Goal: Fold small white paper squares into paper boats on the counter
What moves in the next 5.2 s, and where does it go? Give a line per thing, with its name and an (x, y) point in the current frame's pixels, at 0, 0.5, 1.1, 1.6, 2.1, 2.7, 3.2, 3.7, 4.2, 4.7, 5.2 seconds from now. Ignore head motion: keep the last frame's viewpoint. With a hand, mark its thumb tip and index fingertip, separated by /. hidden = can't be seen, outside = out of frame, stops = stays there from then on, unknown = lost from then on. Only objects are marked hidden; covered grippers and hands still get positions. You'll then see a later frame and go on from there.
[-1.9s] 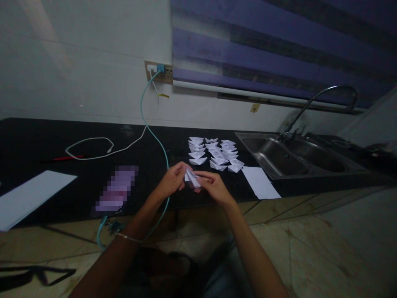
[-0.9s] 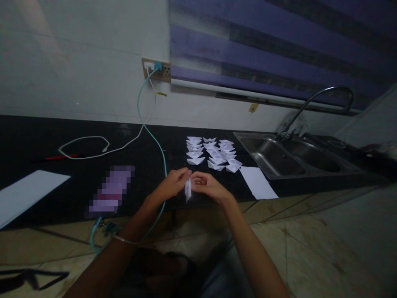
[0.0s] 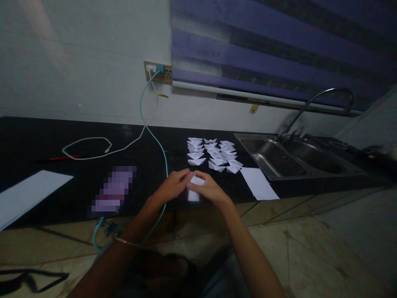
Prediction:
white folded paper: (194, 188) (192, 190) (188, 191) (191, 180) (190, 185) (189, 190) (189, 195) (191, 195) (194, 193) stops
left hand: (192, 175)/(188, 184) (192, 175)/(188, 182) (195, 175)/(189, 191) (194, 175)/(195, 178) (195, 176)/(195, 182) (192, 180)/(190, 187) (194, 179)/(188, 188) (194, 181)/(188, 190) (198, 185)/(192, 194) (195, 184)/(187, 194) (197, 185)/(191, 195)
right hand: (188, 185)/(189, 182) (191, 185)/(199, 183) (193, 186)/(198, 180) (192, 186)/(194, 170) (199, 180)/(193, 175) (201, 190)/(191, 184) (195, 195)/(190, 186) (194, 189)/(193, 186) (195, 185)/(196, 185) (196, 186)/(198, 188) (195, 194)/(203, 194)

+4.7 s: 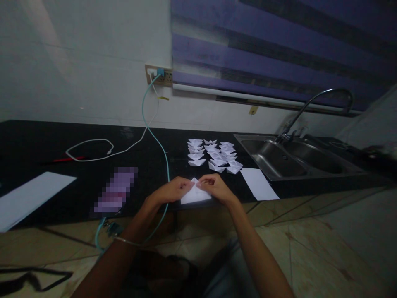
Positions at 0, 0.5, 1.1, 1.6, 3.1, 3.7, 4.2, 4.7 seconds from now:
white folded paper: (195, 192) (194, 194) (197, 181) stops
left hand: (195, 184)/(188, 195) (197, 185)/(191, 195) (191, 176)/(189, 184) (196, 184)/(197, 185) (190, 177)/(191, 168) (191, 178)/(192, 172) stops
right hand: (197, 186)/(198, 188) (195, 194)/(204, 195) (198, 182)/(197, 180) (198, 182)/(196, 174) (200, 181)/(199, 172) (203, 180)/(203, 172) (203, 182)/(200, 174) (203, 183)/(197, 175)

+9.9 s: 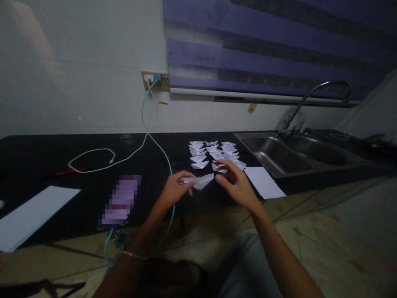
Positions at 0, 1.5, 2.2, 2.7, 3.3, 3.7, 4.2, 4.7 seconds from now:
white folded paper: (200, 181) (195, 183) (194, 183) (196, 182) (199, 181) (200, 182) (201, 187) (202, 191)
left hand: (196, 182)/(195, 179) (202, 188)/(198, 202) (201, 186)/(199, 201) (201, 187)/(200, 201) (202, 186)/(199, 202) (200, 184)/(198, 189) (196, 187)/(191, 184) (200, 190)/(200, 190)

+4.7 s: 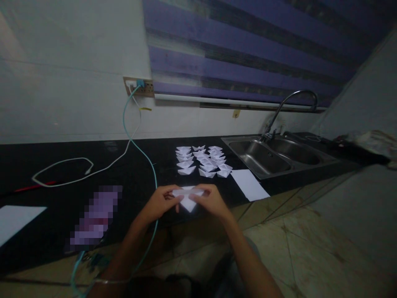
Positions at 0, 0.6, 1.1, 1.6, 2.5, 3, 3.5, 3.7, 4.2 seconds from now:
white folded paper: (188, 198) (187, 194) (186, 196) (186, 198) (188, 194) (188, 188) (187, 187) stops
left hand: (185, 197)/(185, 197) (178, 194)/(181, 194) (185, 195)/(178, 187) (184, 197)/(180, 188) (183, 189)/(179, 203) (181, 187)/(183, 191) (179, 186)/(182, 183) (179, 187)/(182, 183) (182, 190)/(183, 187)
right hand: (190, 196)/(190, 194) (197, 194)/(192, 192) (190, 194)/(192, 190) (187, 200)/(188, 193) (195, 189)/(191, 189) (196, 186)/(195, 191) (198, 185)/(194, 184) (197, 186)/(194, 184) (193, 190)/(192, 189)

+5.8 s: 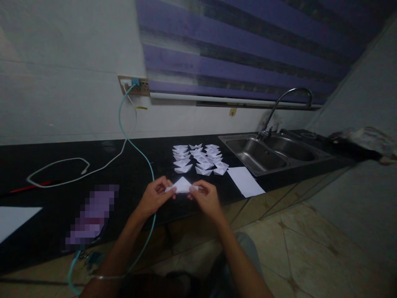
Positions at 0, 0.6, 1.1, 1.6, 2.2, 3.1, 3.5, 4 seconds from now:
left hand: (178, 189)/(167, 191) (174, 184)/(167, 179) (178, 187)/(172, 197) (183, 194)/(179, 201) (180, 188)/(174, 205) (176, 182)/(179, 200) (179, 187)/(184, 185) (179, 186)/(183, 186)
right hand: (189, 188)/(191, 189) (191, 187)/(192, 180) (189, 188)/(189, 188) (187, 190)/(187, 190) (185, 192)/(186, 191) (190, 184)/(186, 185) (190, 183)/(195, 179) (189, 185)/(190, 182)

